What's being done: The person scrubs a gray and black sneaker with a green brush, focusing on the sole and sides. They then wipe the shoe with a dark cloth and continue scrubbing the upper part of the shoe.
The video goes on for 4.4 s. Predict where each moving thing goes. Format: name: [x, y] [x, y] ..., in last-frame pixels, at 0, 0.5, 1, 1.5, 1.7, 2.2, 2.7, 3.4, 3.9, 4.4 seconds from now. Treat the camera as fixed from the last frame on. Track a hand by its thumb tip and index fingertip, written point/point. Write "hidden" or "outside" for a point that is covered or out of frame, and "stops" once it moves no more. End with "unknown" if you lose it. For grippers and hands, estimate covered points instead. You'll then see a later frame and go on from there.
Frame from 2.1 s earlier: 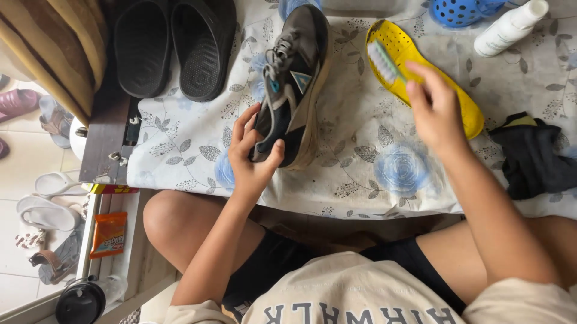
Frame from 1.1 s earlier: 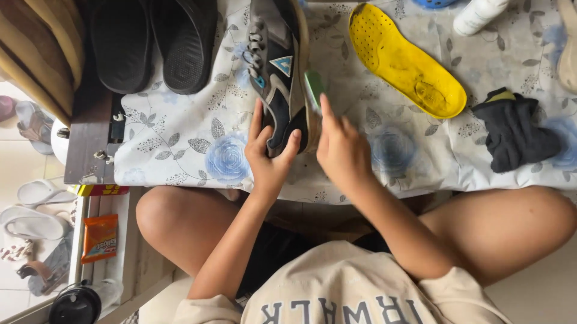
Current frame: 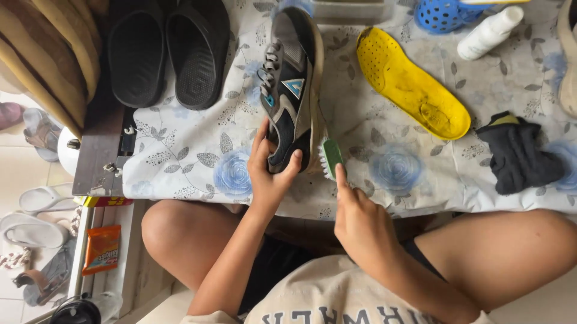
gray and black sneaker: [292, 89] [299, 90] [311, 88] [305, 89] [308, 91] [310, 91] [306, 90] stops
green scrub brush: [334, 162] [332, 144] [338, 106] [332, 103] [334, 166] [335, 161] [330, 136] [332, 135] [332, 163] [325, 183]
left hand: [297, 151]/[282, 156] [302, 150]/[284, 152] [310, 151]/[294, 154] [301, 148]/[287, 152] [303, 149]/[288, 152] [301, 150]/[285, 154] [297, 150]/[281, 156] [300, 149]/[285, 154] [306, 150]/[293, 156] [306, 149]/[294, 154]
right hand: [343, 192]/[335, 156] [339, 178]/[335, 143] [341, 143]/[339, 115] [342, 133]/[336, 105] [342, 193]/[339, 156] [341, 189]/[337, 155] [336, 166]/[333, 131] [337, 172]/[335, 135] [332, 189]/[335, 159] [326, 202]/[327, 177]

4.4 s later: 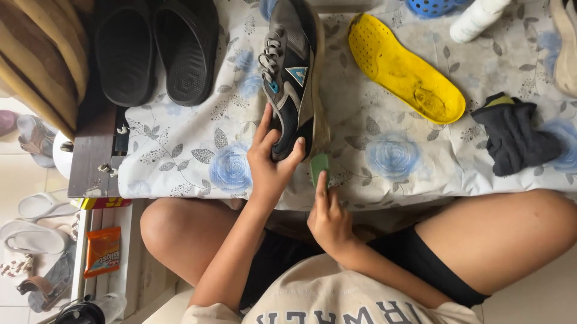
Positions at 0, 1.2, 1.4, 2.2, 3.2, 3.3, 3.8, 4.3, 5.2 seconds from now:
gray and black sneaker: [294, 77] [283, 79] [279, 81] [285, 84] [290, 81] [286, 80] [286, 82] [291, 81] [284, 82]
green scrub brush: [321, 174] [317, 153] [320, 133] [321, 171] [320, 127] [315, 78] [316, 86] [317, 104] [316, 161]
left hand: [300, 140]/[287, 145] [286, 141]/[275, 150] [286, 143]/[274, 152] [293, 148]/[282, 154] [291, 146]/[271, 148] [292, 145]/[263, 140] [291, 144]/[269, 110] [294, 142]/[274, 109] [291, 141]/[268, 111]
right hand: [322, 192]/[323, 167] [321, 181]/[319, 150] [320, 168]/[319, 136] [324, 192]/[323, 164] [326, 158]/[322, 122] [320, 116]/[316, 81] [323, 122]/[319, 89] [326, 136]/[324, 99] [315, 186]/[316, 155]

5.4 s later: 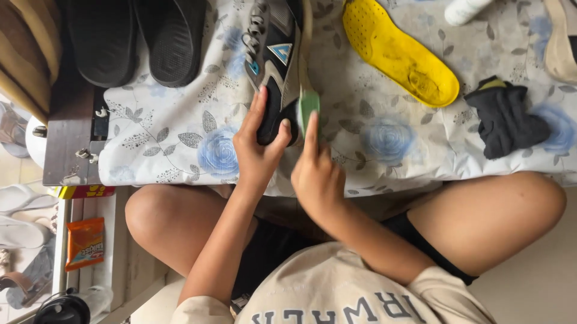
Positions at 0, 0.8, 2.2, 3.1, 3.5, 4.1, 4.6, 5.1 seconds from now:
gray and black sneaker: [279, 57] [279, 77] [276, 77] [272, 63] [310, 88] [317, 97] [315, 92] [319, 93]
green scrub brush: [310, 114] [394, 59] hidden hidden [388, 73] [326, 139] [325, 136] [371, 88]
left hand: [285, 122]/[261, 89] [261, 133]/[236, 95] [261, 132]/[243, 125] [256, 125]/[236, 121] [272, 132]/[254, 128] [281, 135]/[265, 137] [276, 132]/[263, 135] [282, 135]/[268, 135]
right hand: [308, 150]/[313, 118] [410, 78]/[406, 51] outside unknown

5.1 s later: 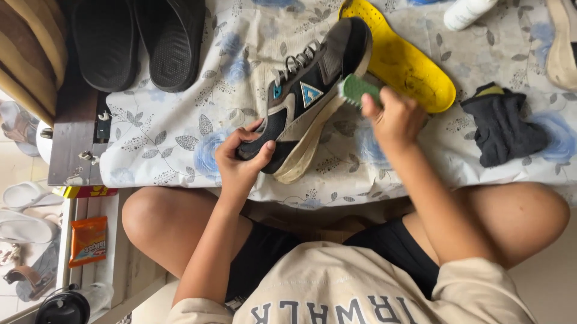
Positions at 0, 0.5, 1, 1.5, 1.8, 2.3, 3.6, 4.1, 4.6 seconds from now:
gray and black sneaker: [310, 99] [301, 92] [302, 93] [305, 95] [301, 92] stops
green scrub brush: [364, 94] [309, 164] [328, 118] [352, 96] [353, 88] [324, 132] [332, 126] [324, 136] [307, 167]
right hand: [351, 110]/[376, 118] [311, 160]/[340, 159] [325, 138]/[354, 137] [339, 112]/[368, 120] [336, 107]/[364, 115] [322, 133]/[349, 138] [327, 140]/[356, 145] [322, 143]/[350, 149] [306, 175]/[336, 168]

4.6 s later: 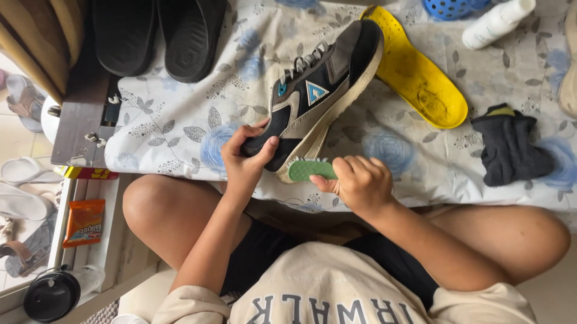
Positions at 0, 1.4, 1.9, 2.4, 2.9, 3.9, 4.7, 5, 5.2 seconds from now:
gray and black sneaker: [316, 97] [321, 104] [322, 105] [326, 104] [327, 106] [328, 106] [326, 100] [320, 99] [325, 103]
green scrub brush: [316, 170] [321, 165] [323, 168] [351, 132] [307, 187] [299, 194] [310, 183] [348, 129] [324, 159]
left hand: [279, 139]/[266, 140] [284, 145]/[270, 145] [284, 145]/[270, 142] [287, 145]/[273, 142] [292, 149]/[277, 144] [293, 147]/[278, 143] [290, 146]/[276, 140] [282, 141]/[270, 137] [287, 143]/[275, 139]
right hand: [315, 178]/[345, 174] [311, 163]/[349, 142] [307, 167]/[349, 155] [334, 133]/[377, 130] [295, 182]/[339, 178] [284, 194]/[324, 191] [298, 179]/[343, 173] [334, 125]/[370, 116] [308, 159]/[343, 138]

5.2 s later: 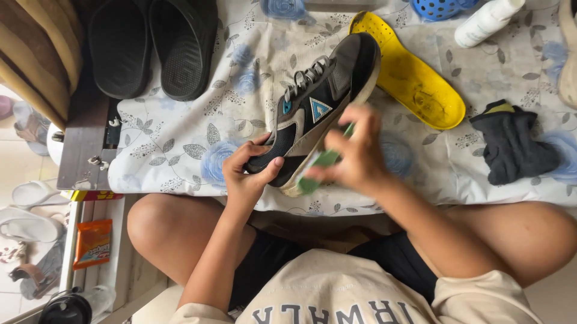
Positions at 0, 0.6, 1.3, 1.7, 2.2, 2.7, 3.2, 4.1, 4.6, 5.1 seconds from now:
gray and black sneaker: [317, 112] [315, 114] [315, 107] [315, 106] [311, 108] [314, 109] [315, 110] [309, 106] [312, 124] [307, 121]
green scrub brush: [321, 167] [345, 137] [354, 119] [349, 124] [316, 166] [310, 190] [328, 154] [381, 92] [408, 103] [422, 95]
left hand: [282, 155]/[270, 152] [278, 155]/[267, 154] [281, 154]/[268, 150] [277, 154]/[266, 154] [278, 152]/[266, 150] [281, 153]/[268, 152] [282, 154]/[269, 153] [273, 150]/[262, 149] [267, 145]/[256, 140] [260, 140]/[243, 147]
right hand: [305, 169]/[339, 146] [328, 136]/[359, 116] [334, 131]/[367, 113] [339, 133]/[366, 114] [301, 168]/[337, 147] [296, 190]/[328, 164] [313, 166]/[343, 136] [368, 92]/[399, 83] [410, 82]/[423, 91] [441, 70]/[440, 84]

